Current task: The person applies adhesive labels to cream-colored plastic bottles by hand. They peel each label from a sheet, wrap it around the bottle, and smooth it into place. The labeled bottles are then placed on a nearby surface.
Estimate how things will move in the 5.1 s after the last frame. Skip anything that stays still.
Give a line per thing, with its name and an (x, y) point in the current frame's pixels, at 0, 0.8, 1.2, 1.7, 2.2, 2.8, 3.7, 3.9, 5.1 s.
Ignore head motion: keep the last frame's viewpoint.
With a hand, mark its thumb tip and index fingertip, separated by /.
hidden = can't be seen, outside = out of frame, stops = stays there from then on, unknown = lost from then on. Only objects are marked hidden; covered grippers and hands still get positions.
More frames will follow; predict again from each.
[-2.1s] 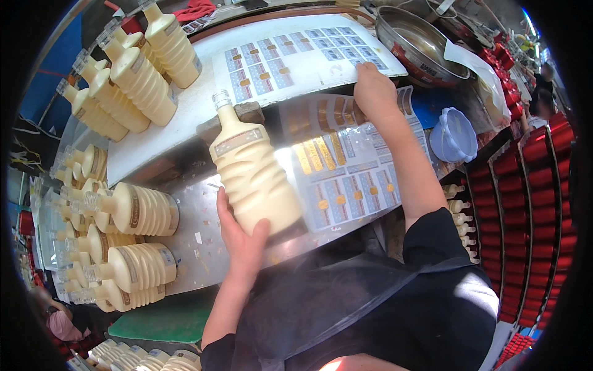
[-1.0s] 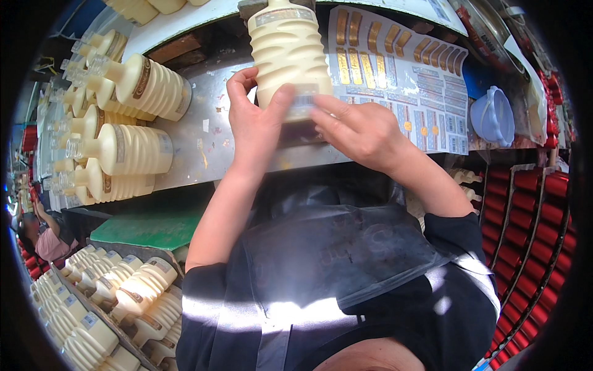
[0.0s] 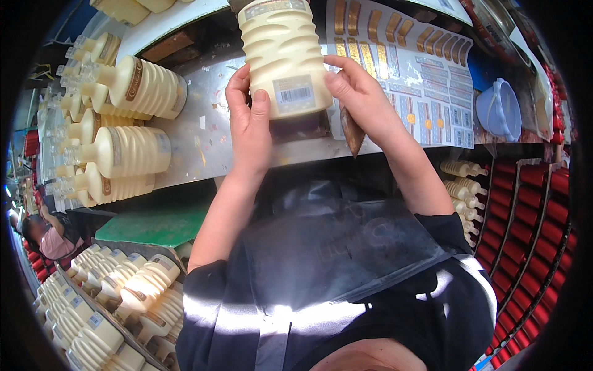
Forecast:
cream ribbed bottle: (284, 56) (284, 55) (284, 56) (282, 51) (282, 55) (283, 52) (282, 52) (286, 54) (266, 76)
brown scraper card: (352, 130) (338, 137) (337, 138) (312, 78) (334, 86) (279, 119) (330, 82) (321, 70) hidden
barcode label: (295, 94) (295, 96) (296, 96) (287, 95) (296, 94) (297, 95) (298, 98) (299, 98) (313, 116)
left hand: (274, 89)/(245, 67) (293, 95)/(248, 68) (296, 96)/(250, 68) (295, 98)/(250, 68) (263, 87)/(243, 67) (257, 83)/(248, 68) (270, 78)/(248, 62) (254, 77)/(248, 62) (211, 16)/(221, 18)
right hand: (315, 80)/(325, 61) (305, 89)/(324, 64) (304, 88)/(322, 59) (319, 72)/(315, 51) (334, 93)/(342, 69) (311, 129)/(294, 117) (338, 74)/(345, 60) (335, 82)/(333, 69) (315, 155)/(305, 140)

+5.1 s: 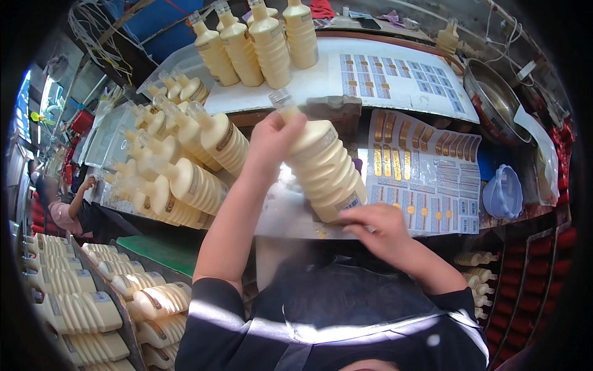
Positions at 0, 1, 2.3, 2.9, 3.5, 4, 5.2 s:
cream ribbed bottle: (322, 167) (272, 51) (309, 56) stops
cream ribbed bottle: hidden hidden (418, 339) (421, 318) (428, 209) (339, 154) (335, 153)
brown scraper card: hidden hidden hidden (426, 330) (412, 289) (374, 204) hidden
barcode label: (349, 204) (289, 68) (325, 72) stops
left hand: (300, 113)/(303, 116) (274, 9)/(249, 13) (279, 47)/(277, 39) (355, 88)/(355, 80) (414, 241)/(423, 180) (345, 151)/(322, 128) (326, 162)/(306, 137)
right hand: (349, 229)/(344, 217) (462, 314)/(459, 318) (427, 344)/(425, 349) (436, 323)/(436, 325) (487, 187)/(480, 168) (354, 162)/(359, 147) (407, 235)/(409, 224)

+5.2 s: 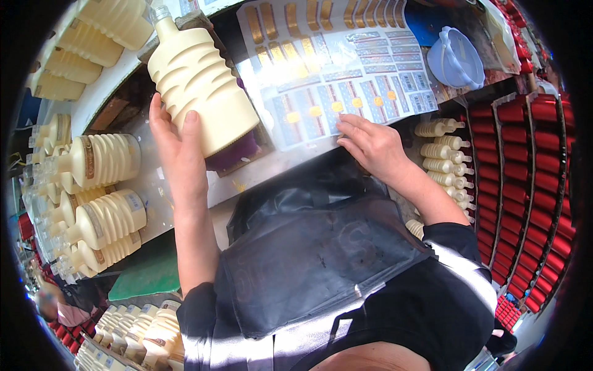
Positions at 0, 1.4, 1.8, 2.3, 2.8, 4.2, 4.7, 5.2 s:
brown scraper card: hidden (351, 88) (349, 80) (382, 117) (243, 74) (249, 58) (249, 59) (271, 49)
narrow silver strip label: hidden (332, 53) (327, 54) (310, 71) (174, 55) (186, 53) stops
left hand: (191, 112)/(162, 95) (211, 122)/(170, 93) (308, 67)/(320, 70) (287, 53)/(288, 52) (151, 61)/(156, 64) (166, 59)/(172, 53) (163, 58)/(173, 53) (156, 62)/(170, 56)
right hand: (346, 140)/(343, 126) (333, 58)/(331, 52) (330, 47)/(330, 48) (327, 74)/(309, 59) (190, 42)/(201, 43) (193, 37)/(209, 42) (194, 37)/(210, 40) (217, 16)/(229, 23)

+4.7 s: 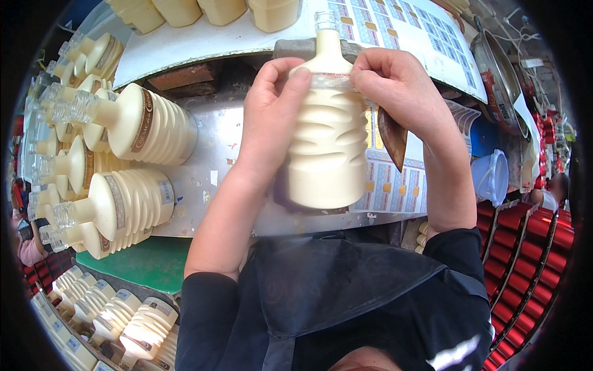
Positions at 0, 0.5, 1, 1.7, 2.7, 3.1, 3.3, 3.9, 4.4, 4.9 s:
brown scraper card: (392, 137) (400, 130) (373, 139) (377, 138) (370, 144) (378, 144) (380, 145) (362, 149) (381, 151) (371, 146)
left hand: (306, 68)/(304, 64) (294, 66)/(301, 65) (298, 67)/(303, 64) (284, 70)/(296, 67) (324, 76)/(295, 63) (316, 76)/(297, 63) (312, 76)/(296, 64) (316, 78)/(297, 63) (264, 70)/(307, 73) (289, 69)/(305, 74)
right hand: (356, 77)/(357, 85) (373, 65)/(371, 75) (343, 80)/(354, 73) (347, 80)/(354, 73) (351, 75)/(343, 72) (368, 71)/(343, 67) (368, 75)/(343, 66) (347, 82)/(341, 75) (375, 75)/(349, 67) (355, 77)/(340, 73)

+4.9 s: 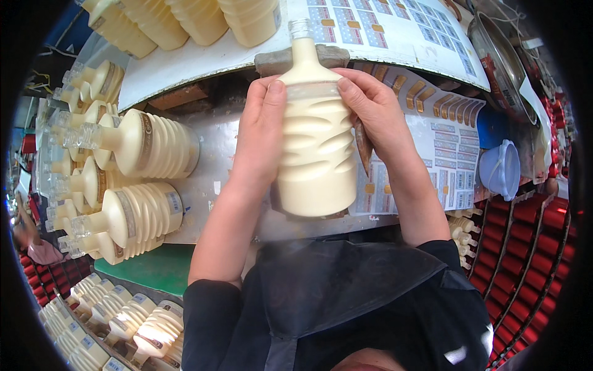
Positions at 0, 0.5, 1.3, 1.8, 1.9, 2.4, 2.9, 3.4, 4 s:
cream ribbed bottle: (313, 141) (316, 142) (313, 145) (316, 141) (316, 142) (313, 140) (317, 154) (315, 140) (310, 137)
brown scraper card: (363, 148) (364, 85) (350, 68) (342, 58) (352, 63) (365, 55) (265, 49) (348, 55) (403, 73)
left hand: (272, 81)/(291, 83) (273, 79)/(295, 77) (235, 77)/(296, 70) (286, 84)/(292, 77) (286, 83)/(291, 77) (313, 133)/(285, 101) (330, 136)/(275, 83) (320, 155)/(272, 87) (304, 161)/(264, 114)
right hand: (338, 80)/(327, 77) (375, 62)/(362, 52) (303, 130)/(282, 115) (350, 54)/(358, 30) (358, 56)/(368, 38) (372, 53)/(383, 31) (276, 54)/(285, 32) (355, 60)/(364, 34) (410, 49)/(400, 44)

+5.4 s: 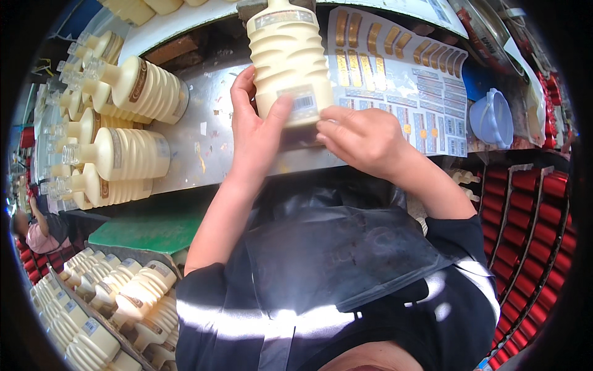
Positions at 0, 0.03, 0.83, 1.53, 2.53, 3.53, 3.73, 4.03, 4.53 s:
brown scraper card: hidden hidden (335, 150) (335, 151) hidden hidden (314, 105) (335, 78) (371, 79)
left hand: (291, 96)/(253, 68) (290, 97)/(252, 69) (295, 106)/(251, 70) (298, 105)/(252, 71) (255, 93)/(253, 75) (238, 87)/(259, 76) (275, 98)/(259, 78) (290, 118)/(255, 83) (286, 126)/(258, 88)
right hand: (328, 130)/(325, 117) (327, 128)/(328, 114) (309, 102)/(333, 75) (309, 101)/(332, 77) (304, 138)/(294, 132) (281, 150)/(273, 136) (324, 107)/(329, 87) (338, 91)/(338, 73) (368, 46)/(358, 47)

